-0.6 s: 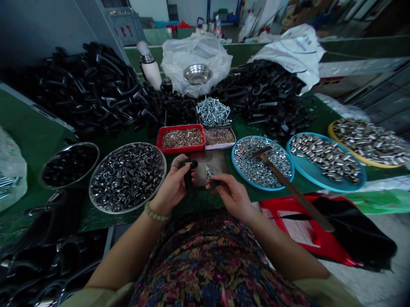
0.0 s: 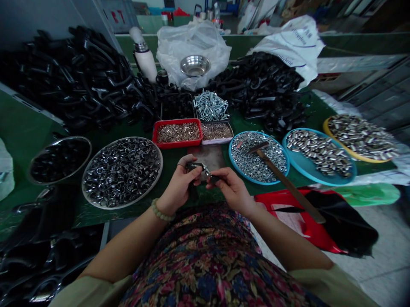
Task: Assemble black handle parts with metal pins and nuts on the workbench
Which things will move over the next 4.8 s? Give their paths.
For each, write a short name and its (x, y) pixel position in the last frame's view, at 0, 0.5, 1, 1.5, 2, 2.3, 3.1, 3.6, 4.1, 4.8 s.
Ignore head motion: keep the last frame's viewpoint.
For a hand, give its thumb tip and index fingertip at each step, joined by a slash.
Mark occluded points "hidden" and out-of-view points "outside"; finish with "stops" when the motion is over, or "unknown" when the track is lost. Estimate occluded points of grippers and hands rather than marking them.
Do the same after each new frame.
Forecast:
wooden-handled hammer: (284, 178) (284, 178) (284, 178) (284, 178) (284, 178) (284, 178) (284, 178) (284, 178) (263, 152) (247, 154)
black plastic handle: (192, 174) (196, 178) (200, 180) (200, 167) (203, 166) (205, 163) (205, 165) (205, 165) (204, 164) (205, 169)
black knob with bolt: (211, 177) (206, 182) (213, 186) hidden hidden hidden hidden hidden hidden hidden
left hand: (205, 169)/(196, 160) (206, 185)/(204, 173) (210, 186)/(203, 172) (203, 176)/(208, 159) (205, 173)/(209, 161) (205, 173)/(206, 156) (205, 172)/(204, 155) (205, 172)/(204, 155) (205, 172)/(204, 156) (206, 171)/(211, 160)
right hand: (215, 182)/(210, 176) (215, 195)/(205, 192) (215, 188)/(213, 177) (197, 136)/(196, 136) (192, 128)/(193, 130) (215, 151)/(210, 150) (208, 155)/(209, 156) (209, 157)/(208, 158) (262, 158)/(265, 153) (242, 156)/(241, 149)

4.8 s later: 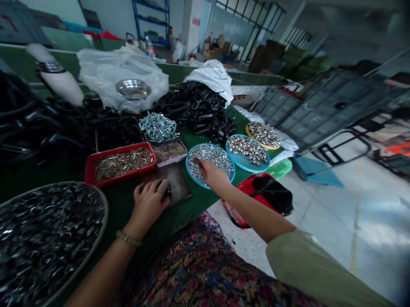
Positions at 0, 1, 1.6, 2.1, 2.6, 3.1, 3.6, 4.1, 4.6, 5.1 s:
wooden-handled hammer: (201, 166) (232, 176) (230, 173) stops
black plastic handle: (166, 194) (154, 183) (152, 182) (166, 183) (159, 182) (167, 203) (162, 210) (156, 198) stops
black knob with bolt: hidden (146, 179) (146, 183) hidden hidden hidden hidden hidden (168, 201) (168, 201)
black hooked handle: hidden hidden hidden hidden (210, 132) (189, 191) (189, 204) (169, 194) (155, 186) (155, 186)
silver cylindrical spring: hidden (198, 167) (157, 179) (163, 164) (148, 169) (164, 176) (165, 181) (168, 184) (170, 186) (170, 186)
left hand: (167, 195)/(170, 182) (163, 177)/(144, 167) (164, 182)/(142, 163) (170, 175)/(171, 174) (155, 170)/(154, 168) (168, 179)/(169, 176) (168, 189)/(170, 186) (160, 199)/(164, 188) (126, 151)/(130, 153) (128, 154)/(129, 147)
right hand: (198, 170)/(196, 162) (194, 173)/(195, 166) (158, 174)/(159, 173) (171, 162)/(164, 157) (211, 131)/(208, 130) (176, 166)/(179, 179) (166, 177)/(173, 189) (143, 158)/(146, 156) (139, 153)/(137, 150) (174, 177)/(174, 178)

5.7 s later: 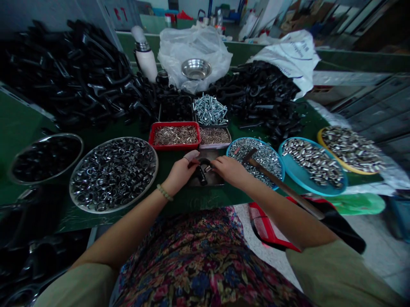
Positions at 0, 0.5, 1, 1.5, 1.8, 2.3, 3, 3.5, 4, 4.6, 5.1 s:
wooden-handled hammer: (275, 180) (254, 162) (225, 163) (253, 155) (279, 184) (279, 184) (279, 184) (279, 184) (279, 184) (258, 160) (215, 152)
black knob with bolt: (202, 180) (205, 179) (205, 180) (201, 173) (198, 169) (194, 164) stops
black hooked handle: (204, 162) (204, 161) (204, 161) (207, 171) (208, 175) (208, 175) (210, 177) (209, 177) (208, 177) (208, 174) (208, 173)
silver cylindrical spring: (208, 169) (208, 168) (209, 168) (213, 154) (206, 162) (204, 160) hidden hidden hidden (203, 160) (205, 160)
left hand: (197, 165)/(199, 153) (202, 169)/(206, 166) (196, 177)/(202, 168) (203, 166)/(208, 166) (200, 166)/(196, 165) (209, 130)/(210, 133) (201, 160)/(203, 160) (201, 164)/(201, 164) (201, 169)/(202, 167) (201, 176)/(202, 171) (199, 176)/(202, 171)
right hand: (215, 168)/(213, 165) (255, 168)/(254, 162) (225, 167)/(220, 161) (241, 150)/(240, 147) (214, 136)/(213, 135) (216, 134)/(215, 133) (208, 155)/(207, 157) (205, 155)/(205, 156) (209, 161)/(206, 159) (265, 170)/(266, 163) (221, 164)/(216, 153)

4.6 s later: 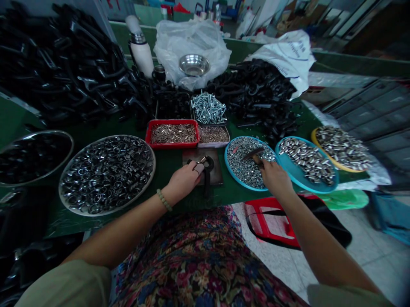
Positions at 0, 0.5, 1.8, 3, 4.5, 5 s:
wooden-handled hammer: (258, 160) (218, 154) (242, 161) (233, 167) hidden (270, 186)
black knob with bolt: (193, 164) (193, 164) (193, 164) (193, 164) (193, 164) (189, 171)
left hand: (200, 177)/(201, 171) (199, 176)/(202, 171) (211, 134)/(211, 136) (207, 165)/(207, 165) (59, 139)/(58, 138) (98, 130)/(99, 127)
right hand: (264, 170)/(264, 163) (222, 164)/(217, 153) (241, 168)/(238, 158) (235, 174)/(230, 166) unknown

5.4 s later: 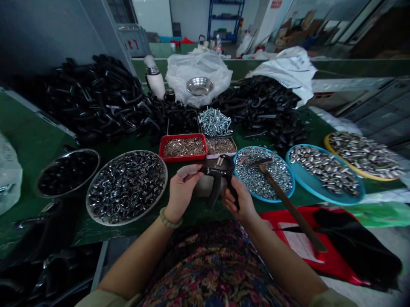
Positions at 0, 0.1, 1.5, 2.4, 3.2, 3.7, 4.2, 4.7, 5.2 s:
black plastic handle: (215, 185) (215, 186) (16, 236) hidden hidden hidden hidden hidden hidden
black hooked handle: (231, 185) (232, 185) (32, 230) hidden hidden hidden hidden hidden hidden
silver bolt: hidden hidden hidden (230, 154) (213, 182) (207, 183) (201, 184) hidden hidden
small black knob: hidden hidden hidden hidden (208, 185) (194, 192) (205, 193) (255, 190) (275, 192)
left hand: (201, 173)/(198, 169) (202, 173)/(200, 168) (28, 232)/(28, 236) (180, 122)/(181, 119) (209, 186)/(209, 179) (195, 195)/(194, 181) (153, 169)/(154, 169) (250, 179)/(248, 173) (260, 178)/(264, 177)
right hand: (231, 178)/(229, 185) (231, 178)/(229, 184) (209, 124)/(211, 124) (228, 155)/(228, 152) (214, 176)/(211, 176) (200, 194)/(198, 188) (207, 197)/(201, 194) (258, 194)/(253, 184) (276, 195)/(273, 188)

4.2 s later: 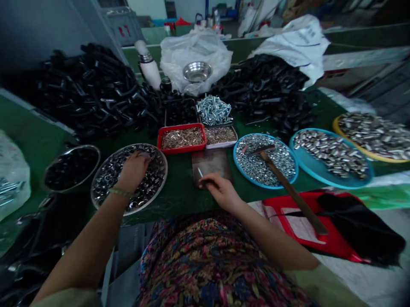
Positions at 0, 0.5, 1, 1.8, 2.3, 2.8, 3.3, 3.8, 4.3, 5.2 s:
silver bolt: (201, 173) hidden hidden (233, 177) (226, 161) (222, 169) (224, 159) (227, 160) (217, 172) (225, 185)
small black knob: (204, 182) (255, 177) (276, 179) (239, 184) (237, 169) (228, 173) (231, 164) (234, 167) (221, 180) (230, 189)
black plastic handle: hidden hidden hidden hidden hidden hidden hidden hidden (202, 170) (213, 181)
left hand: (153, 161)/(154, 162) (250, 167)/(249, 160) (261, 165)/(266, 164) (234, 173)/(233, 168) (215, 160)/(223, 159) (186, 142)/(211, 134) unknown
right hand: (206, 186)/(201, 183) (258, 181)/(253, 171) (278, 181)/(275, 174) (242, 187)/(233, 181) (235, 172)/(233, 165) (229, 173)/(227, 168) (231, 164)/(231, 161) (235, 168)/(233, 164) (225, 186)/(215, 178) (233, 190)/(228, 178)

